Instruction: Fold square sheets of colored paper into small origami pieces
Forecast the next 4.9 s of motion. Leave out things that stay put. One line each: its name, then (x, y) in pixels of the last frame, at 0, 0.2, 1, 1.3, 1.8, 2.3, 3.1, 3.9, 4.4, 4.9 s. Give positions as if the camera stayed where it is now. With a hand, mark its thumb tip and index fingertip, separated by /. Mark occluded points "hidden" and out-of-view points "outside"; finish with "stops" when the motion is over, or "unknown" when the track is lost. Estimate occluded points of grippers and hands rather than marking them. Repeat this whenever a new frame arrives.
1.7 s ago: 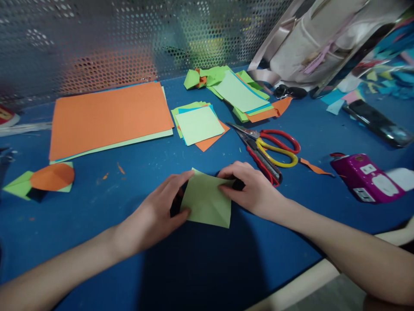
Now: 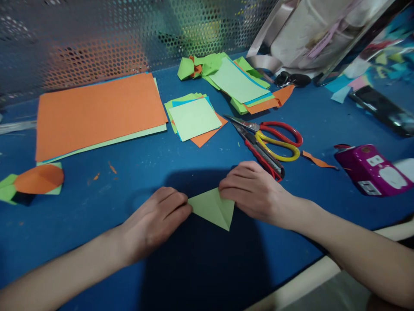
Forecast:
light green paper square: (213, 206) (213, 207) (215, 202) (220, 196) (212, 204) (208, 205) (215, 199) (212, 200) (216, 198) (214, 200)
left hand: (183, 213)/(195, 212) (184, 212)/(193, 214) (216, 262)/(220, 212) (214, 266)/(217, 210) (207, 283)/(202, 218) (211, 290)/(198, 223) (219, 285)/(205, 207) (206, 258)/(200, 214) unknown
right hand: (229, 191)/(223, 201) (229, 192)/(223, 202) (216, 241)/(199, 206) (204, 280)/(198, 200) (216, 252)/(216, 190) (214, 274)/(207, 197) (210, 272)/(198, 199) (207, 265)/(193, 200) (214, 235)/(199, 200) (215, 259)/(202, 196)

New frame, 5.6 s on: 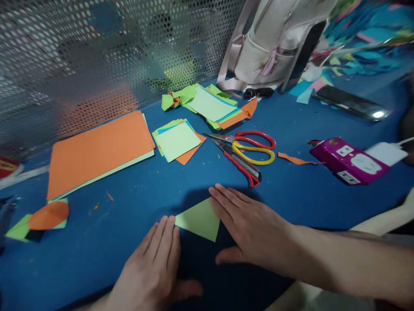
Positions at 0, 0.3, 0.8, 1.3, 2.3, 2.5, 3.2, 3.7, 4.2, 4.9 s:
light green paper square: (201, 219) (198, 214) (199, 206) (183, 191) (194, 188) (190, 189) (198, 186) (195, 187) (198, 182) (204, 194)
left hand: (199, 283)/(180, 232) (178, 238)/(181, 215) (176, 213)/(185, 206) (169, 170)/(176, 177) (178, 186)/(175, 164) (178, 182)/(180, 172) (187, 184)/(177, 161) (178, 181)/(168, 158) (178, 185)/(182, 177) (176, 193)/(184, 194)
right hand: (211, 261)/(208, 201) (213, 217)/(204, 201) (237, 173)/(221, 166) (210, 185)/(206, 190) (220, 164)/(214, 166) (238, 166)/(222, 158) (203, 180)/(200, 185) (207, 181)/(211, 176) (212, 174)/(207, 174) (220, 178)/(214, 183)

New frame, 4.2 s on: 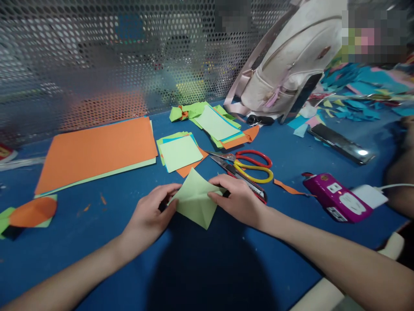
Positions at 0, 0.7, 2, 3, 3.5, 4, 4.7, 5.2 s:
light green paper square: (197, 198) (201, 211) (203, 206) (204, 208) (201, 209) (202, 209) (205, 206) (205, 212)
left hand: (177, 198)/(182, 190) (173, 206)/(181, 208) (195, 229)/(208, 215) (197, 245)/(201, 216) (195, 248)/(199, 216) (188, 226)/(192, 203) (186, 206)/(175, 177) (191, 206)/(184, 182)
right hand: (211, 192)/(207, 191) (218, 196)/(212, 201) (202, 231)/(194, 203) (209, 243)/(219, 191) (203, 262)/(207, 201) (215, 224)/(207, 198) (214, 195)/(234, 209) (213, 198)/(210, 197)

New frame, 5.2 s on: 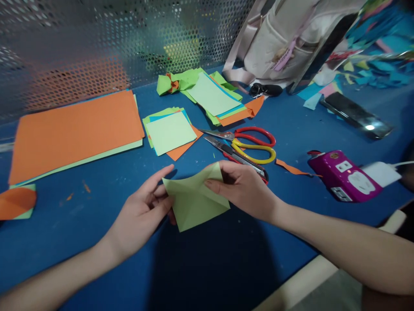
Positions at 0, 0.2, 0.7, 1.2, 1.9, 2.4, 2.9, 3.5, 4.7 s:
light green paper square: (196, 198) (195, 198) (194, 187) (194, 188) (185, 183) (183, 156) (178, 163) (180, 167) (181, 176)
left hand: (180, 192)/(173, 166) (174, 187)/(168, 163) (176, 193)/(175, 169) (175, 191)/(177, 172) (178, 177)/(185, 157) (172, 152)/(177, 136) (162, 148)/(175, 141) (163, 148)/(175, 141) (167, 151)/(179, 151)
right hand: (205, 183)/(202, 181) (205, 185)/(204, 185) (209, 181)/(209, 179) (215, 178)/(203, 167) (204, 170)/(204, 154) (195, 151)/(199, 153) (195, 154)/(195, 163) (197, 152)/(198, 161) (196, 154)/(198, 167)

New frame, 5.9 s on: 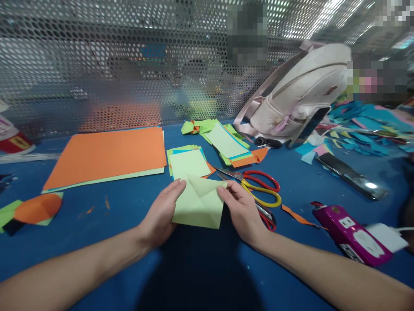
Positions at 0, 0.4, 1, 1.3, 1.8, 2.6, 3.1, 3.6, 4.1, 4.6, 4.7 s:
light green paper square: (200, 201) (198, 203) (197, 209) (200, 211) (201, 216) (206, 223) (208, 224) (210, 227) stops
left hand: (190, 180)/(195, 176) (187, 179)/(193, 176) (189, 179)/(198, 182) (192, 182)/(199, 186) (198, 187)/(201, 200) (202, 197)/(208, 206) (205, 200)/(204, 208) (208, 203)/(206, 211) (208, 205)/(211, 214) (208, 206)/(208, 216) (208, 205)/(207, 218)
right hand: (218, 186)/(220, 196) (217, 190)/(215, 195) (213, 198)/(207, 200) (213, 193)/(210, 200) (211, 195)/(212, 199) (211, 196)/(213, 199) (210, 197)/(212, 202) (209, 199)/(211, 203) stops

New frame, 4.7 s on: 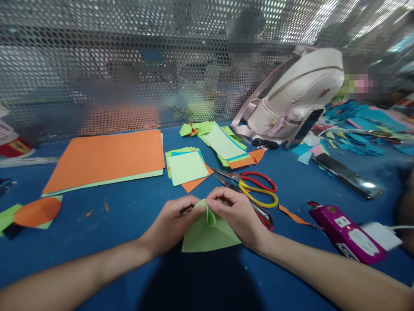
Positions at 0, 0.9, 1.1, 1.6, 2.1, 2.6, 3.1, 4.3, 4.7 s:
light green paper square: (210, 230) (201, 216) (203, 217) (202, 215) (202, 221) (202, 222) (201, 220) (203, 213) (200, 217)
left hand: (205, 207)/(205, 219) (197, 198)/(202, 204) (199, 199)/(203, 203) (197, 199)/(202, 202) (197, 204)/(196, 207) (195, 206)/(197, 207) (199, 206)/(201, 207) (198, 208)/(204, 206) (195, 206)/(195, 207)
right hand: (205, 201)/(207, 205) (202, 210)/(202, 199) (205, 203)/(205, 204) (206, 200)/(205, 205) (206, 206)/(204, 207) (211, 204)/(205, 205) (210, 206)/(206, 210) (208, 208)/(206, 210) (213, 204)/(211, 206)

